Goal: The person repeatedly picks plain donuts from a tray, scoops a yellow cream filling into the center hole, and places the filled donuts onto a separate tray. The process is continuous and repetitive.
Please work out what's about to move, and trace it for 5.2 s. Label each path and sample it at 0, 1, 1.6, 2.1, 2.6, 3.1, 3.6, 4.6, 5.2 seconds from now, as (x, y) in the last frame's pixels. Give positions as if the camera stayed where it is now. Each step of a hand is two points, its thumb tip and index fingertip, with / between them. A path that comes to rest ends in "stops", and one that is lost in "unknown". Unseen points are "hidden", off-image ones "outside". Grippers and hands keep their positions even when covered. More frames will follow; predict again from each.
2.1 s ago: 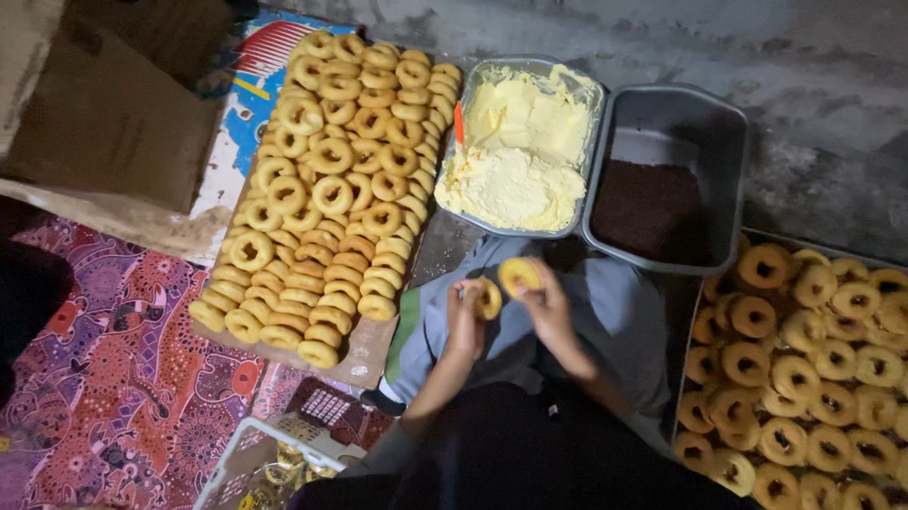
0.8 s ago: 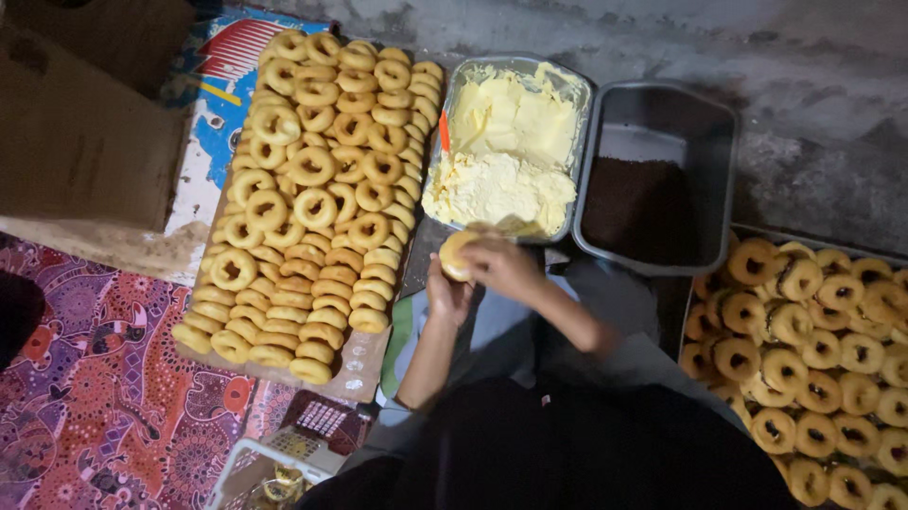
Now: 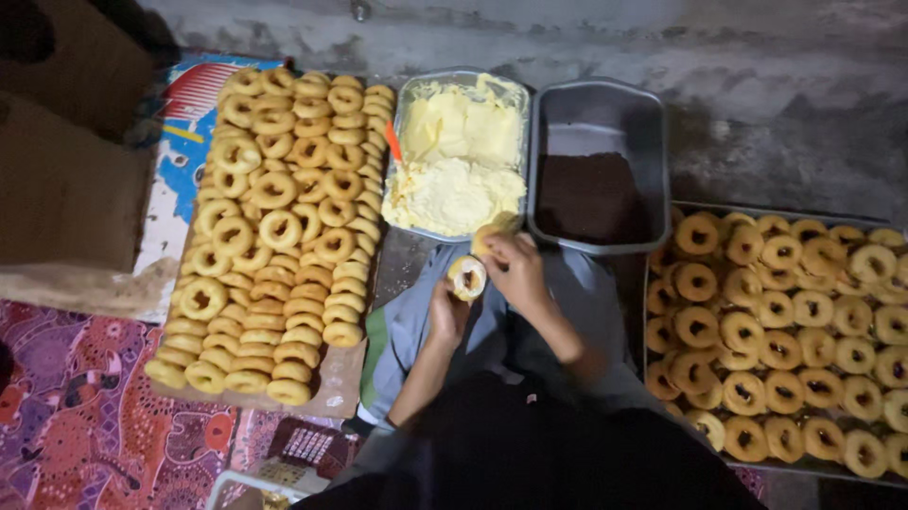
golden ring donut: (490, 239) (617, 225) (603, 207) (732, 300) (742, 383) hidden hidden hidden hidden
golden ring donut: (467, 276) (577, 215) (579, 228) hidden hidden hidden hidden hidden hidden
golden ring donut: (342, 334) (342, 334) (342, 334) (342, 334) (342, 334) (342, 334) (338, 314) (450, 275) (440, 215)
golden ring donut: (342, 316) (342, 316) (342, 316) (342, 316) (342, 316) (342, 316) (368, 309) (427, 292) (417, 268)
left hand: (452, 279)/(465, 260) (579, 224)/(571, 212) (571, 220)/(586, 213) (550, 243)/(554, 230) (406, 282)/(400, 274) (358, 328)/(345, 329) (371, 309)/(329, 305) (403, 282)/(408, 282) (388, 256)/(412, 251)
right hand: (483, 263)/(486, 246) (634, 227)/(632, 218) (604, 227)/(610, 211) (742, 313)/(743, 310) (758, 384)/(754, 377) (743, 348)/(752, 355) (508, 273)/(515, 243) (460, 290)/(460, 266) (440, 230)/(433, 219)

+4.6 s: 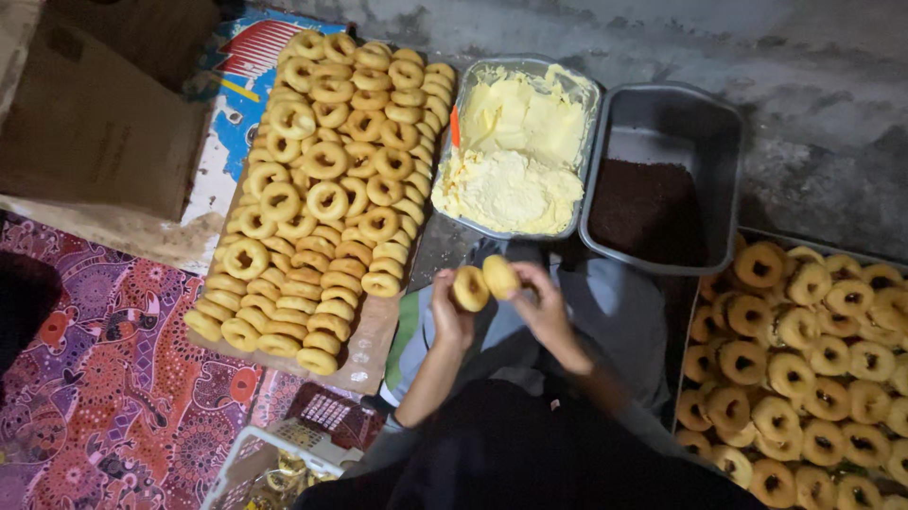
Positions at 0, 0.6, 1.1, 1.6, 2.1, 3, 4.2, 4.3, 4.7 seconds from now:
golden ring donut: (499, 276) (494, 211) (488, 220) (508, 239) (570, 260) (699, 231) (759, 496) (745, 488) (730, 475)
golden ring donut: (470, 288) (460, 260) (467, 255) (488, 271) (538, 276) (633, 234) hidden hidden hidden
left hand: (448, 276)/(452, 275) (434, 245)/(458, 243) (443, 251)/(466, 245) (471, 269)/(488, 253) (521, 262)/(539, 256) (614, 227)/(631, 225) (466, 295)/(473, 291) (453, 297)/(458, 293) (396, 286)/(373, 288)
right hand: (508, 294)/(511, 269) (493, 227)/(487, 215) (484, 245)/(482, 227) (497, 255)/(505, 239) (572, 284)/(577, 267) (693, 251)/(706, 234) (783, 497)/(772, 486) (760, 490)/(755, 482) (744, 480)/(772, 482)

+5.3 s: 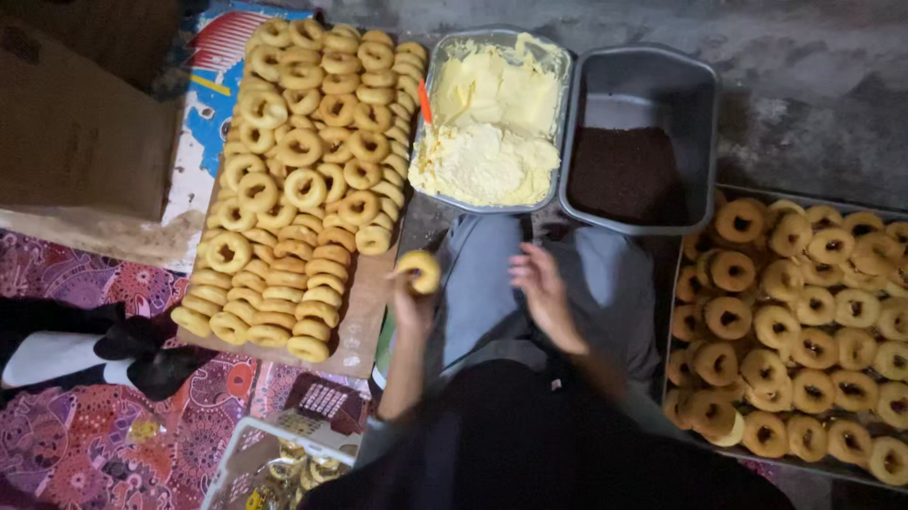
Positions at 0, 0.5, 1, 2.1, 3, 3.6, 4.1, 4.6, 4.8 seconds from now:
golden ring donut: (417, 271) (467, 262) (486, 163) (462, 212) (623, 191) (665, 207) (644, 179) (852, 410) (795, 443)
golden ring donut: (415, 264) (454, 276) (450, 235) (453, 233) (563, 232) (608, 180) (629, 194) hidden hidden
left hand: (398, 271)/(403, 266) (442, 259)/(437, 259) (425, 222)/(445, 217) (433, 227)/(458, 213) (542, 224)/(561, 221) (603, 172)/(607, 177) (610, 184)/(626, 183) (531, 203)/(543, 205) (470, 220)/(488, 219)
right hand: (525, 273)/(523, 250) (479, 279)/(480, 257) (482, 185)/(473, 173) (476, 234)/(470, 219) (621, 206)/(627, 193) (687, 212)/(681, 198) (674, 190)/(673, 181) (864, 420)/(858, 400) (816, 450)/(811, 432)

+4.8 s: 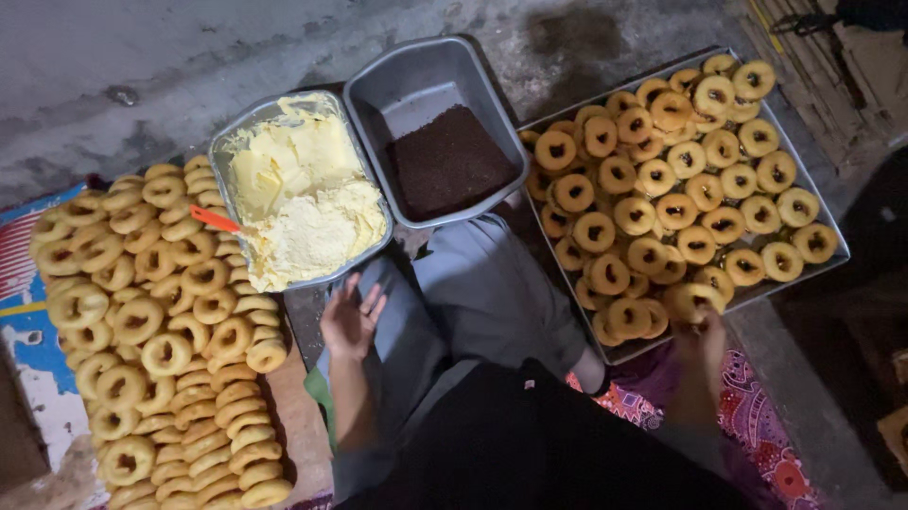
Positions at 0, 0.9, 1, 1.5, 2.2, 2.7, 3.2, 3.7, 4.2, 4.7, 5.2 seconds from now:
golden ring donut: (265, 356) (265, 356) (265, 356) (258, 347) (349, 326) (309, 241) (302, 257) (302, 294) (314, 251) (399, 199) (470, 175)
golden ring donut: (264, 337) (264, 337) (264, 337) (295, 334) (339, 330) (329, 312) (333, 303) (330, 305) (334, 306) (381, 260) (435, 194)
left hand: (334, 293)/(351, 281) (282, 330)/(244, 362) (284, 325)/(247, 367) (227, 344)/(225, 355) (329, 331)/(324, 327) (294, 323)/(315, 301) (299, 313)/(317, 290) (307, 312)/(317, 291) (314, 317)/(321, 299) (359, 266)/(370, 249) (433, 197)/(429, 197)
right hand: (708, 300)/(699, 287) (508, 223)/(519, 205) (436, 257)/(433, 239) (452, 278)/(449, 266) (361, 326)/(364, 315) (327, 258)/(310, 249) (317, 276)/(306, 269) (334, 301)/(317, 295) (331, 268)/(316, 262) (413, 207)/(404, 196) (485, 166)/(478, 159)

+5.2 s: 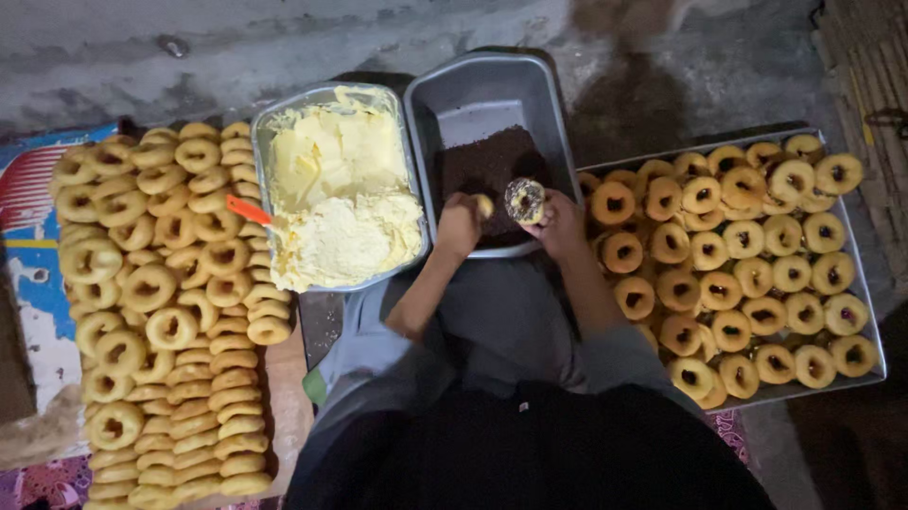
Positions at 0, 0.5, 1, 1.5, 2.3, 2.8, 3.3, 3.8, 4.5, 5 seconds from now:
golden ring donut: (525, 201) (513, 189) (750, 228) (695, 233) hidden hidden hidden hidden hidden hidden
golden ring donut: (481, 207) (504, 208) hidden hidden hidden hidden hidden hidden hidden hidden
golden ring donut: (268, 330) (268, 330) (268, 330) (268, 330) (333, 322) (345, 317) (325, 305) (328, 295) (501, 201) (523, 195)
golden ring donut: (268, 310) (268, 310) (268, 310) (268, 310) (319, 324) (354, 334) (343, 315) (344, 310) (442, 230) (475, 199)
left hand: (479, 212)/(474, 210) (488, 201)/(500, 195) (371, 277)/(366, 266) (263, 365)/(251, 367) (325, 344)/(313, 337) (331, 320)/(339, 315) (318, 306)/(337, 287) (319, 304)/(336, 287) (437, 228)/(449, 229) (460, 193)/(475, 192)
right hand: (543, 196)/(537, 186) (527, 201)/(540, 176) (754, 228)/(750, 226) (711, 229)/(724, 227) (411, 315)/(401, 304) (363, 330)/(346, 306) (349, 313)/(330, 306) (352, 306)/(333, 299) (503, 205)/(501, 191) (532, 200)/(529, 184)

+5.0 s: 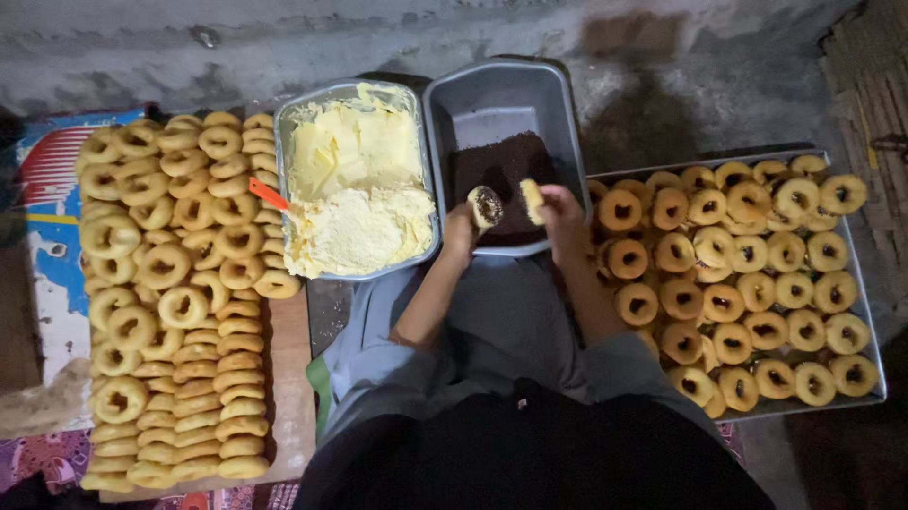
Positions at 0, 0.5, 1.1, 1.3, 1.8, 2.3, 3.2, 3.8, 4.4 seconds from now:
golden ring donut: (532, 201) (531, 200) (736, 288) (719, 288) (662, 248) hidden hidden hidden hidden
golden ring donut: (484, 207) (515, 212) (723, 300) hidden hidden hidden hidden hidden hidden
golden ring donut: (277, 283) (277, 283) (277, 283) (277, 283) (277, 283) (276, 279) (383, 299) (342, 266) (339, 299)
golden ring donut: hidden hidden hidden hidden hidden hidden (361, 342) (343, 296) (351, 311)
left hand: (469, 201)/(483, 200) (497, 201)/(508, 207) (351, 302)/(348, 297) (297, 339)/(294, 337) (279, 275)/(241, 272) (247, 254)/(226, 291) (339, 329)/(345, 321) (314, 298)/(342, 281) (325, 303)/(348, 284)
right hand: (540, 207)/(537, 192) (546, 207)/(538, 196) (751, 291)/(746, 280) (734, 285)/(729, 279) (630, 220)/(637, 222) (475, 270)/(474, 259) (388, 314)/(381, 288) (356, 285)/(344, 278) (359, 309)/(344, 303)

